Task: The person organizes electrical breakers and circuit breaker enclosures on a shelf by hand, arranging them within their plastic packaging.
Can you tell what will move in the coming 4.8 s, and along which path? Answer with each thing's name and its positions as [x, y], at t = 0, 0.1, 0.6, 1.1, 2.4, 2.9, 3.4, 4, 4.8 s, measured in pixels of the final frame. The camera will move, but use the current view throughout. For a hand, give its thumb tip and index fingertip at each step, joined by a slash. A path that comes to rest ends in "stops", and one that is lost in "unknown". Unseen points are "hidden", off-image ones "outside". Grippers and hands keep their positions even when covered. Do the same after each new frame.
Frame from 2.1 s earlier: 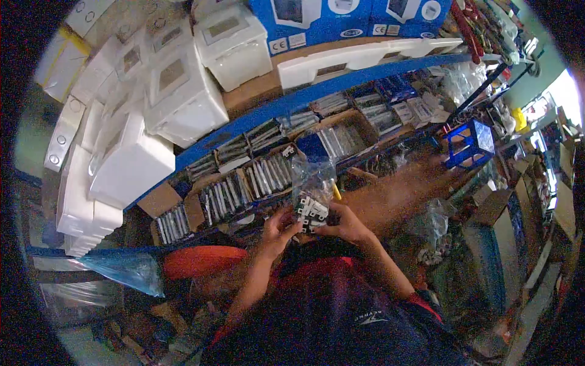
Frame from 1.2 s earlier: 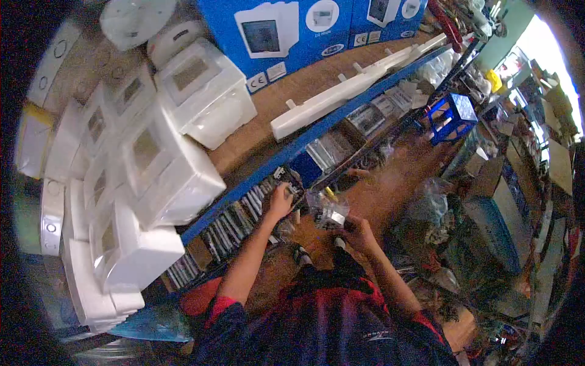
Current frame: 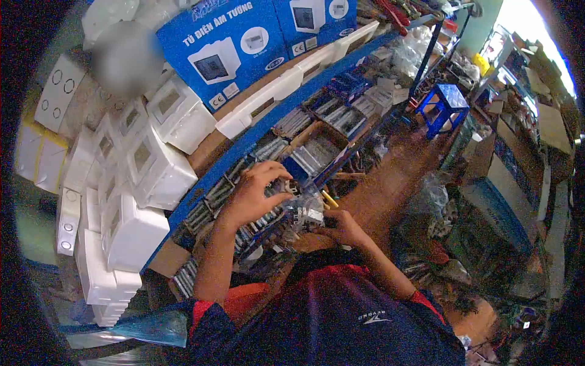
clear plastic bag of white breaker modules: [308, 212] [307, 212] [304, 208] [303, 210] [300, 222] [303, 223] [301, 224] [302, 231] [297, 230]
left hand: [289, 193]/[288, 176] [290, 195]/[289, 178] [292, 196]/[293, 183] [295, 197]/[295, 181] [281, 212]/[293, 200] [282, 212]/[281, 200] [282, 216]/[286, 203] [285, 223]/[282, 212] [277, 227]/[278, 212]
right hand: [316, 232]/[317, 221] [318, 231]/[316, 218] [317, 228]/[318, 215] [319, 229]/[315, 216] [316, 239]/[313, 229] [322, 240]/[318, 229] [320, 234]/[317, 220] [321, 241]/[316, 232] [322, 243]/[316, 233]

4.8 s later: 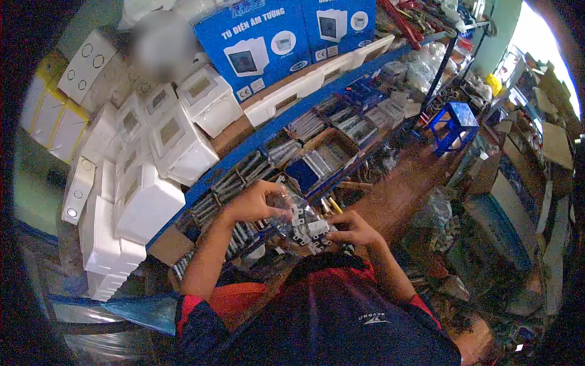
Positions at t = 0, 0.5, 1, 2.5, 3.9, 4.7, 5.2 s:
clear plastic bag of white breaker modules: [305, 223] [304, 220] [304, 213] [340, 193] [338, 206] [335, 205] [334, 199]
small white and black breaker module: hidden hidden hidden [286, 157] [315, 184] [320, 195] hidden
left hand: [287, 218]/[289, 204] [275, 213]/[278, 208] [276, 215]/[289, 203] [281, 166]/[278, 152] [307, 197]/[304, 175] [312, 202]/[312, 186] [318, 184]/[317, 176]
right hand: [328, 238]/[323, 229] [328, 233]/[322, 224] [334, 225]/[330, 212] [368, 216]/[366, 202] [359, 224]/[357, 210] [357, 224]/[356, 212] [345, 215]/[345, 207]

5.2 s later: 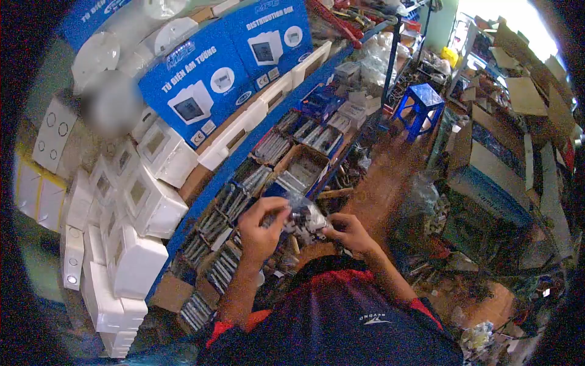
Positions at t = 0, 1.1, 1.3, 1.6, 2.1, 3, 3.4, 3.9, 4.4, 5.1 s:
clear plastic bag of white breaker modules: [307, 219] [359, 199] [366, 196] [374, 181] [380, 175] [363, 132] [316, 60] [300, 61] [295, 64] [303, 64]
left hand: [286, 210]/[283, 203] [353, 212]/[361, 200] [365, 199]/[365, 180] [376, 202]/[362, 182] [382, 184]/[376, 172] [364, 135]/[361, 133] [292, 58]/[291, 61] [284, 62]/[270, 72] [281, 68]/[263, 79] [288, 72]/[276, 74]
right hand: [323, 230]/[323, 222] [338, 223]/[330, 206] [351, 201]/[346, 194] [375, 177]/[369, 180] [384, 177]/[379, 174] [365, 160]/[376, 146] [374, 185]/[382, 173] [378, 193]/[385, 183] stops

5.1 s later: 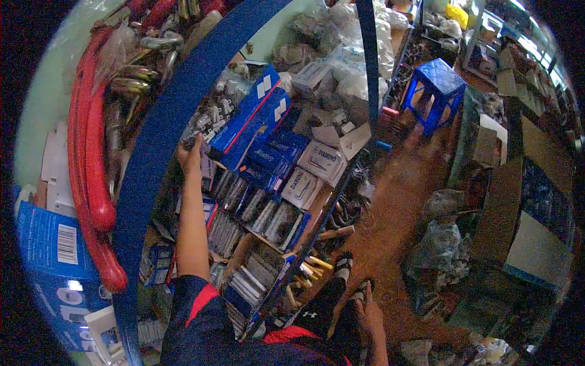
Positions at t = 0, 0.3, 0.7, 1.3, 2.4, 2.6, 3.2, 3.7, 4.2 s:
left hand: [200, 135]/[192, 139] [196, 135]/[189, 137] [206, 134]/[196, 130] [224, 84]/[214, 78] [211, 105]/[206, 98] [217, 107]/[214, 99] [223, 104]/[216, 90] [227, 106]/[216, 86] [221, 100]/[206, 82]
right hand: [356, 301]/[371, 283] [356, 301]/[371, 282] [349, 298]/[364, 281] [355, 298]/[368, 283] [359, 296]/[372, 284] [359, 294]/[372, 280] [356, 288]/[370, 273] stops

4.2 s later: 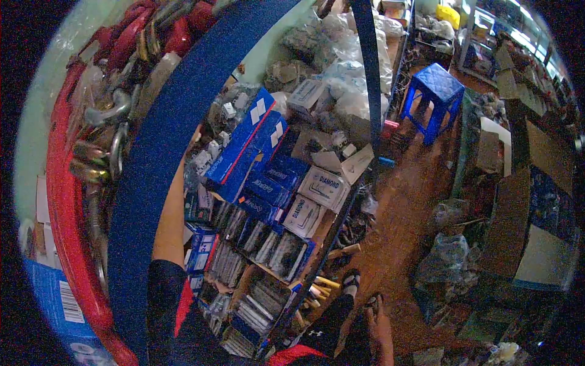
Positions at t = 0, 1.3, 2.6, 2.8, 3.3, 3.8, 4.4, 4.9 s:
clear plastic parts bag: hidden hidden [270, 365] outside [235, 354] [239, 347] [244, 353] [236, 356]
left hand: [214, 127]/[197, 108] [215, 107]/[203, 89] outside outside outside outside/[234, 363] outside/[235, 361] [220, 359]/[217, 355]
right hand: [368, 311]/[380, 297] [374, 314]/[385, 299] outside outside outside/[228, 363] [228, 356]/[228, 351] [234, 363]/[229, 358] outside/[214, 364]

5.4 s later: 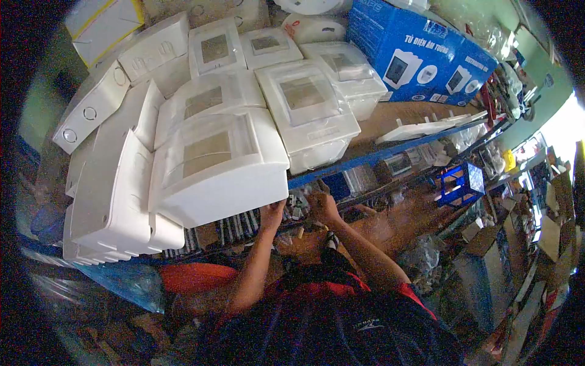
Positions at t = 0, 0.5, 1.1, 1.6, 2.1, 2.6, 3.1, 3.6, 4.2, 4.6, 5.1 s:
clear plastic parts bag: [300, 201] [371, 173] [357, 177] stops
small white and black breaker module: hidden [295, 214] [291, 217] [298, 251] [327, 280] [372, 316] [384, 334] [371, 339] [335, 310] [316, 280] [310, 274]
dark rag: [321, 187] [326, 200] [333, 217] [316, 246] [336, 260] [383, 320] [396, 319] [395, 325] [348, 290] [331, 287] [337, 275]
left hand: [286, 197]/[279, 186] [302, 219]/[292, 207] [296, 221]/[288, 216] [296, 260]/[297, 246] [326, 288]/[324, 275] [365, 320]/[362, 309] [384, 343]/[379, 329] [378, 344]/[375, 334] [338, 313]/[335, 301] [319, 293]/[309, 272] [311, 283]/[308, 265]
right hand: [308, 198]/[310, 196] [379, 169]/[368, 167] [345, 211]/[334, 206] [305, 240]/[303, 237] [329, 255]/[328, 248] [376, 325]/[380, 310] [409, 303]/[407, 297] [406, 311]/[400, 309] [340, 288]/[345, 280] [320, 281]/[325, 273] [347, 263]/[341, 254]

